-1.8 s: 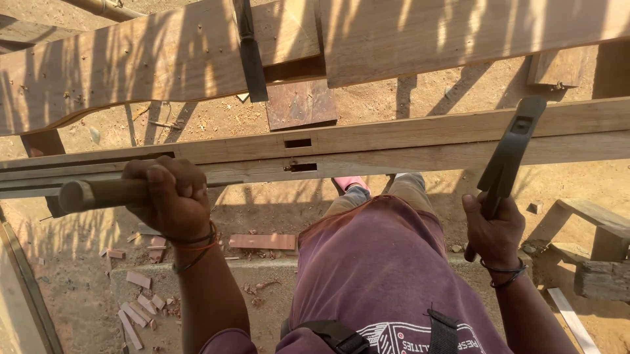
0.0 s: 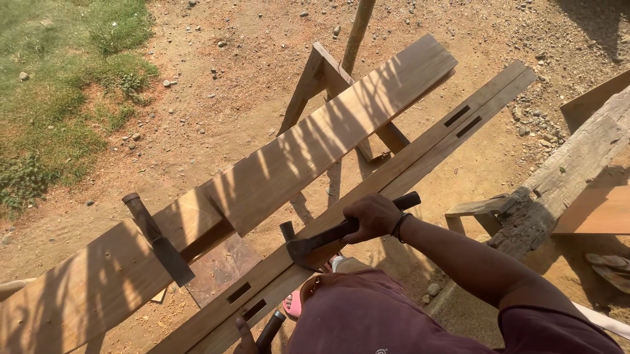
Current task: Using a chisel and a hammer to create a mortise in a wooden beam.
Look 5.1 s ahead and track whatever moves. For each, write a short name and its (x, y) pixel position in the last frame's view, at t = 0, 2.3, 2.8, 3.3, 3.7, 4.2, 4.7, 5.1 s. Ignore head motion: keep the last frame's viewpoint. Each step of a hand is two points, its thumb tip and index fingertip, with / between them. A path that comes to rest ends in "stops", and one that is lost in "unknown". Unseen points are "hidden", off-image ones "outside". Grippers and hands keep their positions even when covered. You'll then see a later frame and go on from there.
black claw hammer: (340, 231) (341, 231) (338, 240) (309, 233) (275, 223) (274, 225) (279, 226) (281, 223)
right hand: (346, 240)/(358, 223) (348, 241)/(359, 222) (354, 241)/(355, 226) (339, 233)/(325, 223) (310, 230)/(292, 217) (300, 243)/(276, 218) (304, 250)/(280, 218) (305, 248)/(283, 215)

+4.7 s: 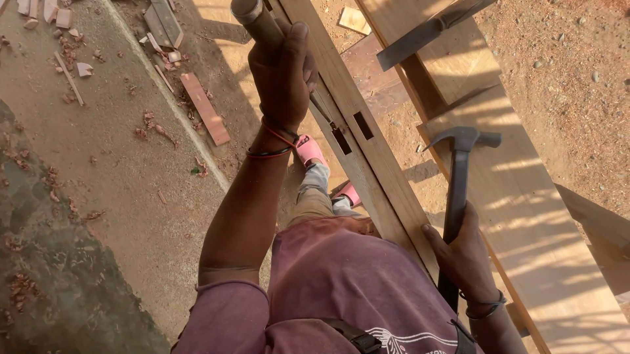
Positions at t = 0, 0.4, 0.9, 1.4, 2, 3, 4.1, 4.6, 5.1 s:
black claw hammer: (456, 202) (458, 203) (458, 202) (479, 202) (525, 59) (389, 125) (386, 124) (383, 132) (391, 135)
narrow chisel with wooden handle: (290, 64) (293, 66) (293, 69) (320, 65) (313, 75) hidden hidden hidden hidden
left hand: (299, 25)/(295, 44) (306, 30)/(301, 52) (305, 32)/(301, 51) (347, 46)/(340, 52) (336, 56)/(329, 64) (333, 71)/(326, 78) (335, 73)/(332, 78) (333, 72)/(326, 86) (331, 70)/(326, 80)
right hand: (425, 227)/(462, 201) (426, 228)/(464, 204) (425, 228)/(465, 203) (467, 231)/(487, 212) (512, 159)/(545, 128) (436, 187)/(414, 114) (428, 184)/(400, 121) (425, 197)/(407, 131) (422, 199)/(411, 131)

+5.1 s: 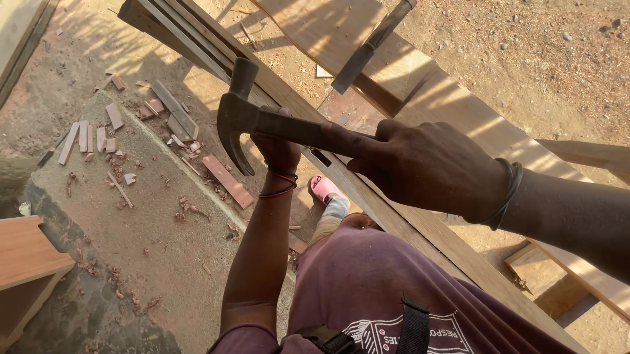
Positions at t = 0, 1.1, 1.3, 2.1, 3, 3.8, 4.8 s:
black claw hammer: (310, 134) (412, 181) (413, 204) (415, 205) (411, 204) (411, 203) (324, 37)
narrow chisel with wooden handle: hidden (263, 117) (270, 120) (258, 112) (260, 113) (259, 111) (280, 116)
left hand: (285, 111)/(286, 120) (224, 98)/(256, 102) (222, 98)/(255, 102) (223, 100)/(255, 98) (221, 103)/(255, 98) (221, 103)/(255, 98) (292, 96)/(292, 105)
right hand: (358, 174)/(320, 126) (438, 222)/(428, 186) (435, 237)/(424, 202) (436, 235)/(427, 201) (433, 234)/(426, 200) (433, 233)/(427, 200) (390, 111)/(372, 37)

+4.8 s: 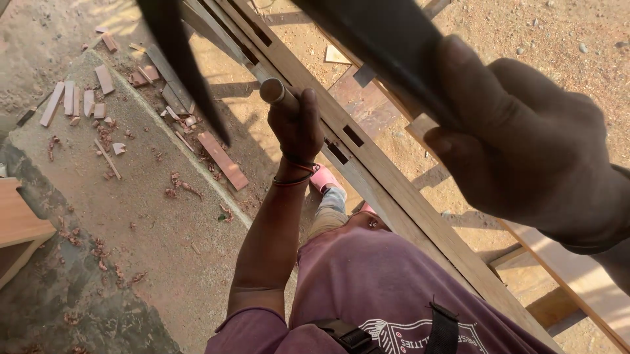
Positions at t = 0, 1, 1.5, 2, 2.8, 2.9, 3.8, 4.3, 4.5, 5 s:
black claw hammer: (379, 39) (345, 119) (352, 131) (351, 134) (351, 117) (357, 90) (357, 134) (460, 130) (441, 184) (411, 213)
narrow chisel with wooden handle: (293, 110) hidden hidden hidden hidden (300, 117) (311, 138) (318, 152) (298, 120) (304, 146)
left hand: (310, 91)/(307, 100) (315, 102)/(312, 107) (323, 104)/(319, 111) (317, 102)/(312, 106) (322, 108)/(321, 108) (317, 102)/(314, 105) (319, 107)/(316, 107) (325, 146)/(328, 137) (292, 118)/(307, 113) (313, 137)/(316, 135)
right hand: (434, 131)/(450, 51) (403, 177)/(376, 121) (406, 185)/(365, 129) (402, 183)/(365, 128) (405, 189)/(403, 115) (409, 180)/(434, 97) (397, 180)/(375, 125) (467, 189)/(479, 146) (456, 228)/(462, 193) (430, 246)/(434, 222)

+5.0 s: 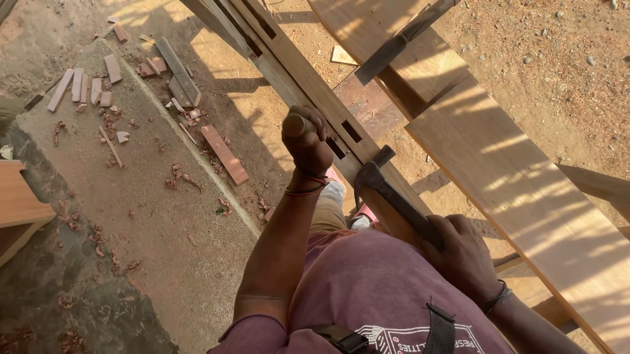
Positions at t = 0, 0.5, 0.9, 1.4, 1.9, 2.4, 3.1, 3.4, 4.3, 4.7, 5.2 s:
black claw hammer: (406, 209) (401, 211) (402, 209) (403, 213) (401, 212) (399, 208) (399, 209) (400, 210) (443, 175) (400, 104) (353, 101)
narrow chisel with wooden handle: (303, 134) (279, 86) (279, 88) (304, 150) (315, 167) (262, 80) (277, 79) (275, 79) (275, 84) (282, 90) (304, 126)
left hand: (312, 125)/(316, 124) (237, 50)/(272, 67) (236, 66)/(263, 69) (332, 145)/(321, 139) (335, 173)/(323, 173) (271, 54)/(274, 81) (282, 49)/(286, 78) (280, 51)/(284, 76) (280, 55)/(288, 75) (309, 91)/(300, 95) (305, 82)/(302, 93)
right hand: (423, 243)/(428, 220) (416, 247)/(429, 224) (419, 242)/(430, 222) (417, 247)/(429, 225) (416, 246)/(428, 224) (413, 242)/(426, 223) (413, 243)/(426, 222) (415, 244)/(427, 223) (470, 205)/(461, 206) (418, 146)/(439, 125) (404, 112)/(394, 77)

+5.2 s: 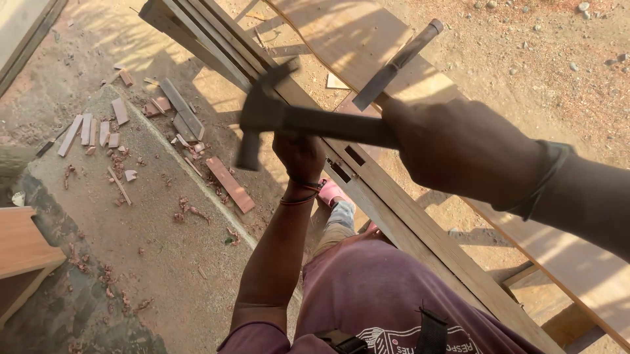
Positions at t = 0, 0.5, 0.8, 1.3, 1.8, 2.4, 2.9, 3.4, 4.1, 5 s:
black claw hammer: (354, 129) (398, 33) (361, 128) (357, 132) (330, 65) (363, 123) (375, 134) (372, 136) (361, 136) (441, 185)
narrow chisel with wooden handle: (310, 154) (293, 138) (308, 152) (307, 151) (295, 139) (298, 143) (306, 149) (307, 152) (299, 146) (289, 140)
left hand: (307, 114)/(304, 124) (303, 119)/(301, 125) (310, 130)/(307, 129) (306, 120)/(305, 130) (304, 120)/(302, 130) (307, 122)/(306, 132) (309, 124)/(313, 133) (314, 131)/(316, 135) (302, 124)/(303, 135) (290, 110)/(293, 134)
right hand: (402, 134)/(389, 104) (412, 34)/(382, 6) (398, 123)/(390, 113) (404, 126)/(394, 116) (380, 85)/(393, 61) (391, 122)/(401, 107) (400, 125)/(404, 118) (410, 130)/(415, 130) (397, 142)/(401, 139) (448, 219)/(471, 218)

